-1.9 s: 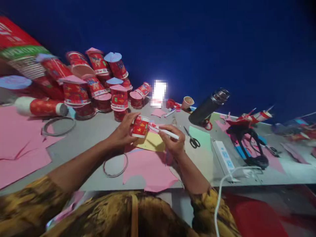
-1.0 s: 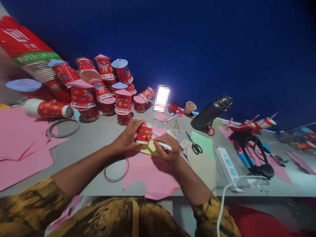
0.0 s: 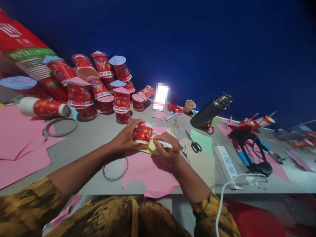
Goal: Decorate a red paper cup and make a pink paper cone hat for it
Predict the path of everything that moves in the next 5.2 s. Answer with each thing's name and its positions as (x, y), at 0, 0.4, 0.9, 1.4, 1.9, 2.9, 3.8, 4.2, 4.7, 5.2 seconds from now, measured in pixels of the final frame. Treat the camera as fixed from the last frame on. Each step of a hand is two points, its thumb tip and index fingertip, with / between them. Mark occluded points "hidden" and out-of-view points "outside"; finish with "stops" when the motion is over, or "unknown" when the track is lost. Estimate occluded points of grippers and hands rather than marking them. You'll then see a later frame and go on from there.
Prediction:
red patterned paper cup: (145, 133) (144, 131) (143, 131) (143, 131) (141, 124) (142, 128) (143, 129) (142, 130) (142, 133) (143, 134)
white marker: (163, 143) (168, 140) (167, 143) (166, 142) (161, 136) (153, 143) stops
white marker with blue end: hidden hidden hidden hidden hidden (164, 129) (164, 128) (166, 133) (159, 141) (158, 142)
left hand: (145, 141)/(146, 123) (144, 141)/(143, 120) (145, 141)/(143, 120) (144, 141)/(142, 120) (143, 134)/(137, 114) (141, 136)/(140, 116) (141, 138)/(142, 118) (141, 138)/(143, 118) (143, 140)/(146, 120) (146, 141)/(146, 123)
right hand: (155, 140)/(152, 141) (161, 137)/(157, 140) (158, 141)/(155, 144) (157, 140)/(155, 144) (157, 135)/(155, 130) (164, 131)/(163, 125) (166, 131)/(164, 128) (164, 133)/(162, 133) (155, 141)/(153, 141) (154, 142)/(151, 142)

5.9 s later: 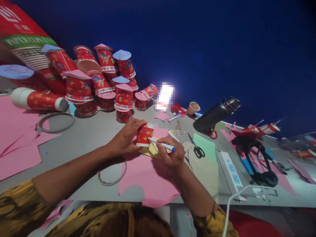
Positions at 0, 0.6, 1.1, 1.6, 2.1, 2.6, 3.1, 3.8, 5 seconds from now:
white marker with blue end: (162, 144) (167, 143) (165, 146) (161, 148) (161, 147) (164, 144) (163, 145) (167, 143) (169, 143)
right hand: (158, 144)/(155, 145) (163, 142)/(160, 144) (162, 144)/(158, 147) (158, 147)/(154, 150) (158, 146)/(156, 148) (161, 143)/(158, 145) (161, 144)/(158, 146) (164, 141)/(161, 144) (165, 141)/(162, 145)

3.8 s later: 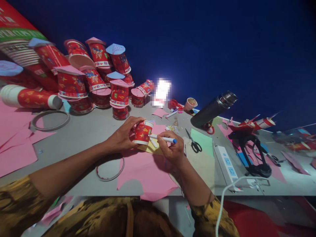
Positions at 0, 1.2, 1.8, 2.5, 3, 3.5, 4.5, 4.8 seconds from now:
white marker with blue end: (163, 138) (165, 138) (164, 139) (158, 141) (158, 143) (157, 142) (159, 143) (162, 141)
right hand: (160, 137)/(157, 140) (161, 137)/(159, 140) (160, 136)/(158, 139) (155, 141)/(152, 141) (153, 142)/(151, 143) (153, 143)/(150, 143) (155, 142)/(153, 143) (157, 139)/(155, 143)

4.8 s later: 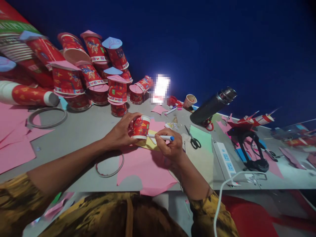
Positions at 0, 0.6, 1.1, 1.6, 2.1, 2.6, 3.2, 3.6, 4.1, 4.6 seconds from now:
red patterned paper cup: (141, 127) (141, 128) (141, 124) (144, 124) (148, 127) (146, 149) (141, 138) (141, 135) (142, 136) (143, 137)
white marker with blue end: (160, 137) (158, 138) (164, 130) (158, 133) (169, 126) (165, 134) (173, 123) (170, 129) (166, 133) (163, 136)
left hand: (144, 137)/(143, 116) (144, 138)/(143, 117) (142, 137)/(138, 115) (145, 136)/(141, 116) (140, 137)/(145, 116) (142, 151)/(157, 133) (142, 154)/(147, 123) (143, 148)/(146, 123) (145, 148)/(149, 124) (146, 151)/(150, 125)
right hand: (156, 136)/(154, 139) (156, 137)/(154, 140) (159, 132)/(155, 129) (151, 134)/(150, 132) (164, 126)/(161, 125) (158, 136)/(157, 138) (172, 121)/(166, 121) (163, 128)/(163, 129) (160, 131)/(159, 132) (158, 135)/(156, 137)

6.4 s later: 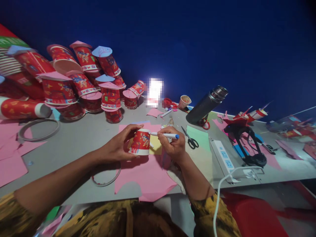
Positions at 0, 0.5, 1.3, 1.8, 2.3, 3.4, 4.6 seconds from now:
white marker with blue end: (164, 135) (163, 137) (162, 138) (159, 140) (163, 135) (160, 139) (162, 136)
right hand: (159, 133)/(157, 136) (158, 136)/(157, 140) (157, 136)/(156, 140) (153, 138)/(153, 142) (158, 134)/(156, 137) (153, 139)/(152, 140) (157, 136)/(156, 138)

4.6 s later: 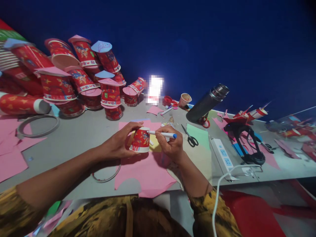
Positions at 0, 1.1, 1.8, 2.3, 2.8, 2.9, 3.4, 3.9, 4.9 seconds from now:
red patterned paper cup: (140, 140) (142, 137) (141, 126) (139, 127) (139, 130) (140, 132) (141, 135) stops
white marker with blue end: (162, 134) (173, 124) (158, 132) (155, 133) (162, 130) (163, 130) (160, 131) (159, 132) (161, 130)
left hand: (141, 152)/(144, 126) (140, 149)/(142, 124) (138, 140)/(134, 119) (137, 138)/(134, 115) (137, 141)/(138, 117) (137, 142)/(140, 118) (134, 145)/(142, 122) stops
right hand: (157, 133)/(156, 136) (169, 121)/(165, 119) (149, 136)/(149, 134) (151, 138)/(148, 134) (157, 132)/(151, 125) (157, 132)/(153, 125) (155, 131)/(151, 127) (153, 132)/(149, 129) (155, 130)/(152, 130)

